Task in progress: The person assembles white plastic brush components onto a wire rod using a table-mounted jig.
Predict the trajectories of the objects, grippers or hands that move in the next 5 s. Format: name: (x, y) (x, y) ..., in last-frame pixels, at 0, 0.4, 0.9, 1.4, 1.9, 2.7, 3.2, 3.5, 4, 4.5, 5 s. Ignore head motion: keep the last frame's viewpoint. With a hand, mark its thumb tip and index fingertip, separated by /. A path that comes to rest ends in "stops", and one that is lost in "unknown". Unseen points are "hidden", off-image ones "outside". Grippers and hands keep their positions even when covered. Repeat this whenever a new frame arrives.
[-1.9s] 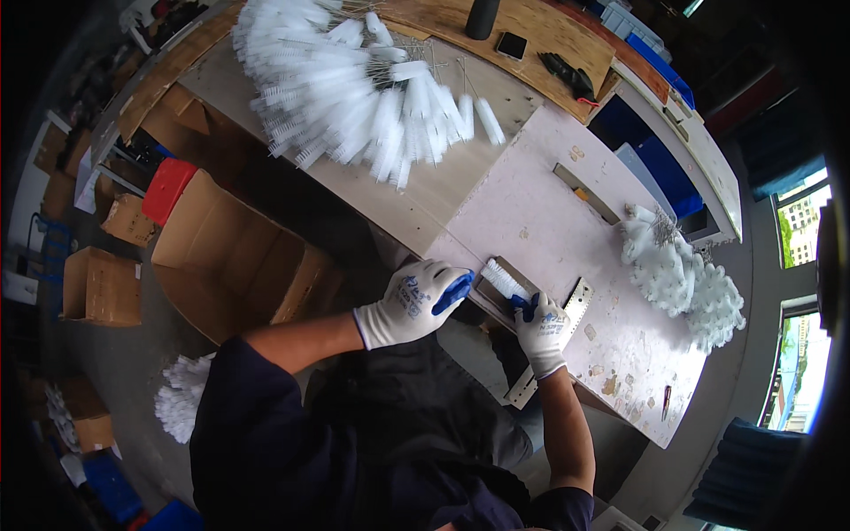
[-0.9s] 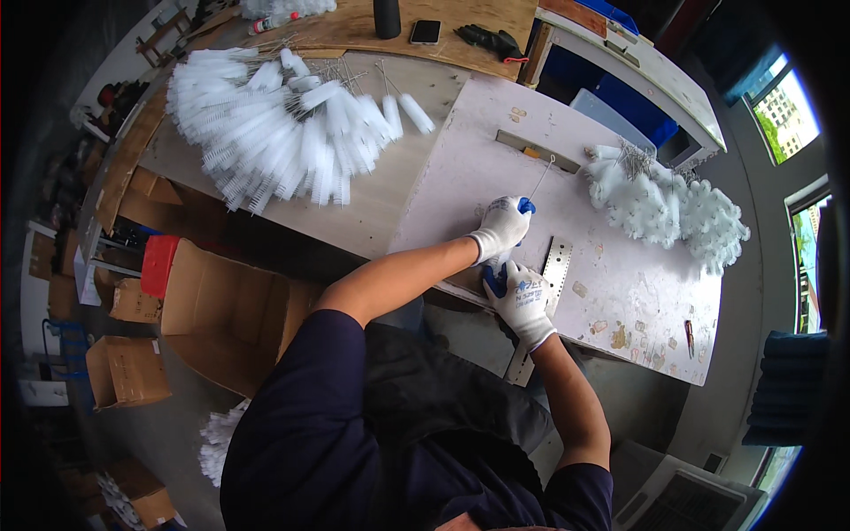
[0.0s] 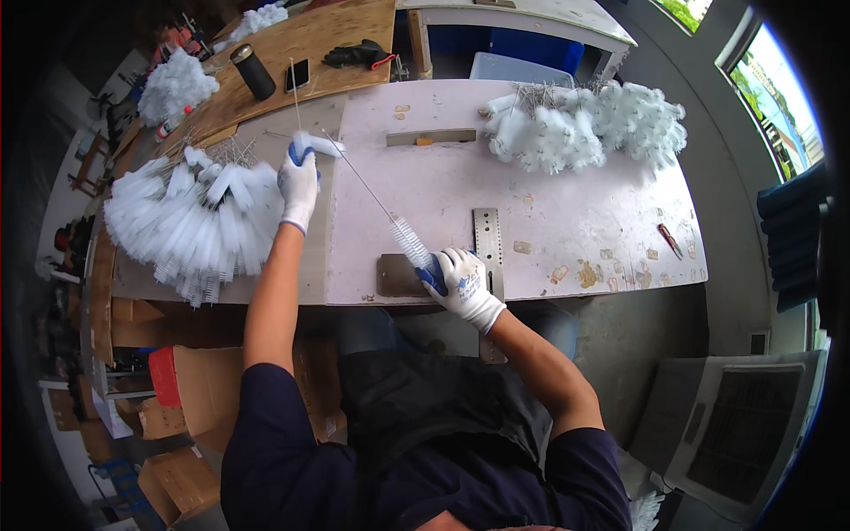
white bristle brush on wire: (412, 244) (540, 131) hidden hidden hidden hidden hidden hidden hidden hidden hidden
white bristle brush on wire: (301, 149) (354, 212) (358, 213) (355, 215) (413, 217) (414, 225) (415, 220) (422, 221) (418, 242) (455, 311) (414, 293)
left hand: (313, 151)/(307, 152) (362, 220)/(348, 203) (368, 219)/(357, 205) (361, 220)/(360, 211) (405, 208)/(420, 200) (413, 192)/(424, 191) (421, 190)/(432, 191) (427, 201)/(436, 203) (416, 210)/(419, 201) (453, 305)/(469, 306) (389, 311)/(394, 321)
right hand: (428, 280)/(436, 260) (536, 161)/(550, 168) (530, 191)/(529, 193) (521, 176)/(510, 186) (428, 245)/(435, 241) (427, 244)/(434, 245) (446, 279)/(421, 255) (434, 271)/(425, 260) (435, 271)/(440, 263) (427, 273)/(433, 272) (445, 289)/(449, 270)

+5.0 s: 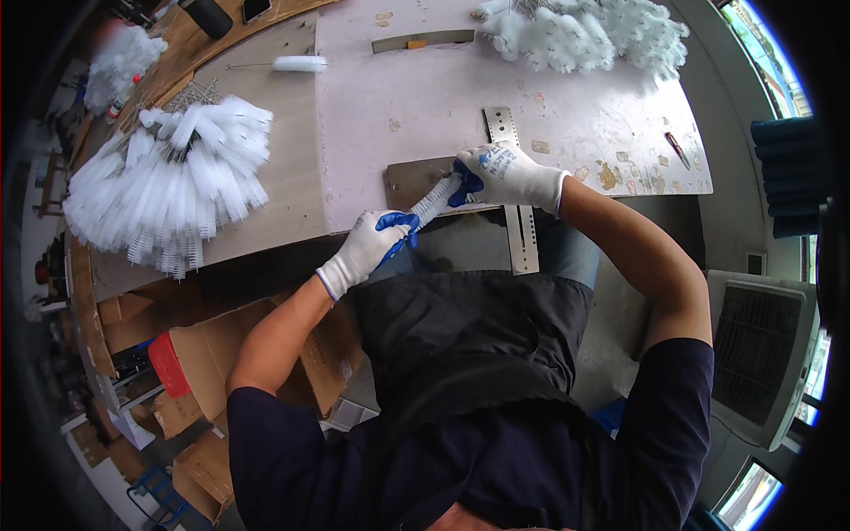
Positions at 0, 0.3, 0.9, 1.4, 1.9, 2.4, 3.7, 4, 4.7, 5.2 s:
white bristle brush on wire: (433, 202) (411, 196) (416, 165) (435, 149) (407, 166) (511, 60) hidden hidden hidden hidden
white bristle brush on wire: (300, 64) (300, 64) (300, 64) (300, 64) (293, 81) (301, 128) (432, 128) (431, 133) (438, 124) (417, 167)
left hand: (409, 224)/(416, 235) (377, 210)/(374, 201) (383, 128)/(392, 122) (437, 112)/(447, 118) (299, 59)/(278, 67) (315, 112)/(282, 94) (422, 87)/(432, 82) (422, 95)/(434, 88) (438, 100)/(450, 96) (407, 149)/(410, 138)
right hand: (467, 194)/(468, 173) (450, 203)/(460, 179) (438, 189)/(453, 178) (435, 185)/(450, 175) (431, 193)/(445, 179) (510, 96)/(527, 102) (439, 141)/(449, 139) (441, 145)/(451, 140) (451, 173)/(442, 164) (446, 183)/(453, 177)

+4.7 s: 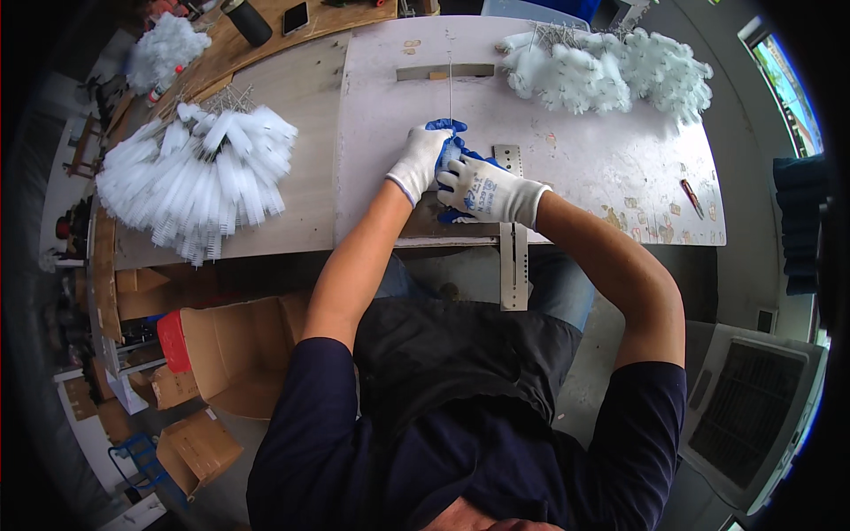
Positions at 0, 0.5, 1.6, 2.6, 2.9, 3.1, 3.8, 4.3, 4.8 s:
white bristle brush on wire: (450, 157) (428, 199) (428, 227) (438, 181) (442, 185) (430, 186) (436, 175) (597, 51) hidden
white bristle brush on wire: hidden hidden hidden hidden hidden hidden (193, 125) (376, 206) (403, 203)
left hand: (453, 133)/(465, 130) (416, 180)/(420, 169) (403, 247)/(402, 245) (442, 130)/(452, 130) (441, 132)/(450, 139) (380, 112)/(373, 120) (208, 126)/(199, 126) (375, 178)/(376, 170) (404, 167)/(413, 163)
right hand: (456, 206)/(449, 197) (449, 216)/(458, 210) (459, 226)/(467, 208) (442, 229)/(453, 214) (445, 218)/(460, 211) (446, 216)/(459, 204) (450, 209)/(458, 190) (586, 67)/(600, 85) (594, 91)/(586, 96)

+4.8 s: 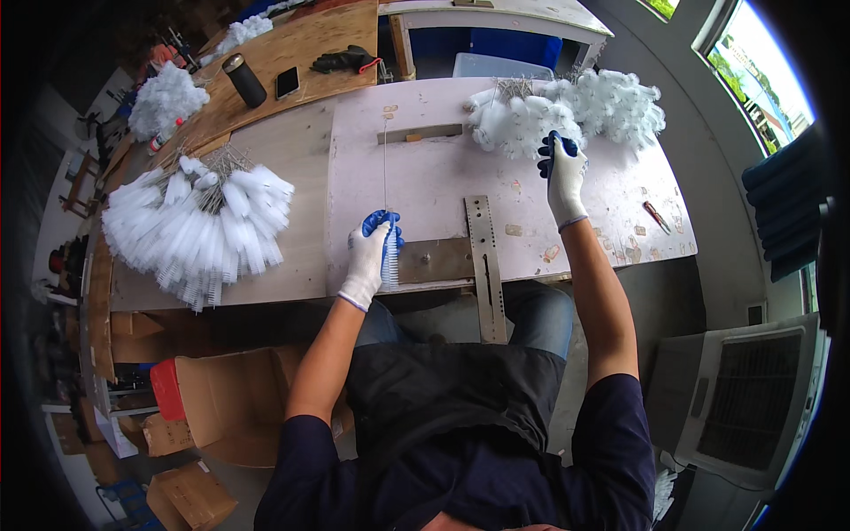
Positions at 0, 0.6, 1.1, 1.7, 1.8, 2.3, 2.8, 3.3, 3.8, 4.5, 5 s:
white bristle brush on wire: (389, 255) (422, 214) (427, 225) (436, 216) (433, 216) (460, 295) (435, 274) (423, 259) (425, 239) (422, 228) (561, 100)
left hand: (389, 222)/(396, 218) (417, 188)/(427, 181) (427, 199)/(428, 194) (445, 202)/(447, 200) (444, 196)/(445, 193) (457, 299)/(466, 300) (419, 294)/(422, 305) (377, 301)/(370, 291) (393, 200)/(400, 192) (247, 165)/(235, 158) (197, 188)/(198, 180)
right hand: (552, 137)/(546, 144) (432, 228)/(441, 227) (435, 239)/(446, 232) (438, 256)/(434, 247) (430, 258)/(433, 249) (430, 260)/(437, 261) (446, 279)/(450, 261) (454, 260)/(457, 247) (450, 265)/(457, 252) (434, 262)/(440, 244) (558, 133)/(570, 137)

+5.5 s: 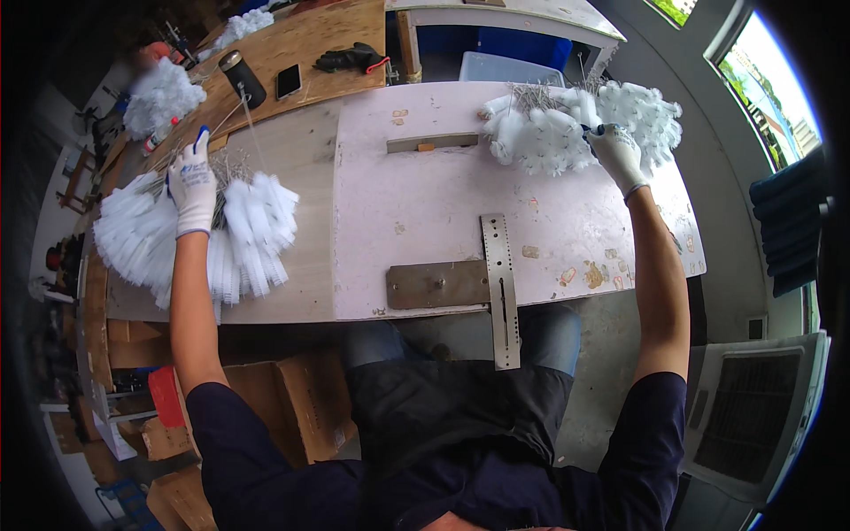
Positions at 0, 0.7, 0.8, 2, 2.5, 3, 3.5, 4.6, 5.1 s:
white bristle brush on wire: (183, 173) (354, 190) (383, 216) (436, 242) (454, 232) (470, 317) (440, 297) (424, 270) (453, 262)
left hand: (197, 162)/(204, 135) (372, 133)/(381, 105) (388, 136)/(394, 108) (434, 204)/(445, 197) (462, 206)/(467, 203) (471, 321)/(483, 321) (422, 319)/(423, 333) (383, 241)/(384, 226) (454, 208)/(465, 206)
right hand: (587, 132)/(600, 141) (423, 234)/(424, 220) (410, 237)/(411, 221) (465, 281)/(447, 246) (449, 280)/(452, 272) (452, 292)/(457, 289) (462, 301)/(474, 274) (445, 288)/(456, 274) (450, 289)/(459, 276)

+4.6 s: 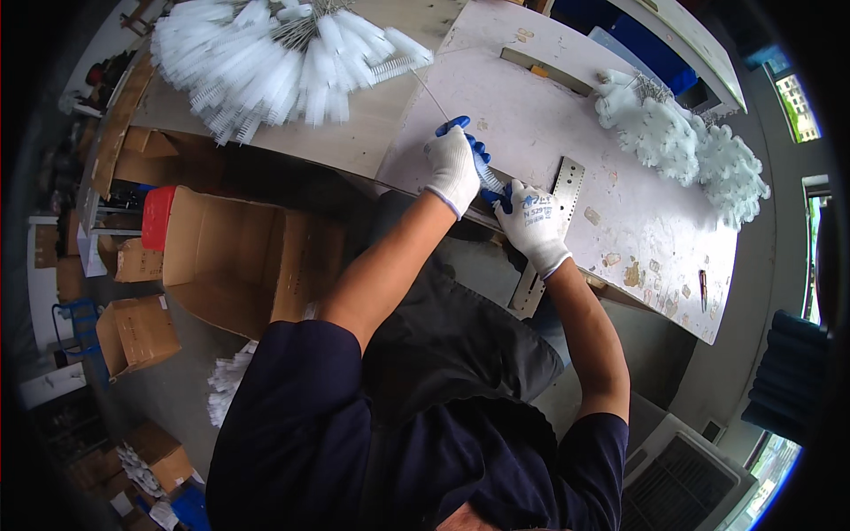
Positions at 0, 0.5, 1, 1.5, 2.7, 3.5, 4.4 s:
white bristle brush on wire: (486, 175) (516, 183) (487, 161) (677, 132) hidden hidden hidden
white bristle brush on wire: (394, 68) (394, 68) (438, 53) (439, 88) (512, 142) (522, 149) (516, 251)
left hand: (460, 128)/(468, 116) (540, 136)/(551, 140) (436, 70)/(434, 50) (433, 101)/(438, 79) (519, 111)/(526, 110) (532, 132)/(542, 135) (510, 244)/(530, 247)
right hand: (498, 203)/(514, 196) (502, 206)/(516, 199) (492, 201)/(511, 191) (661, 162)/(673, 166) (509, 164)/(514, 178) (512, 205)/(504, 170) (501, 193)/(508, 199)

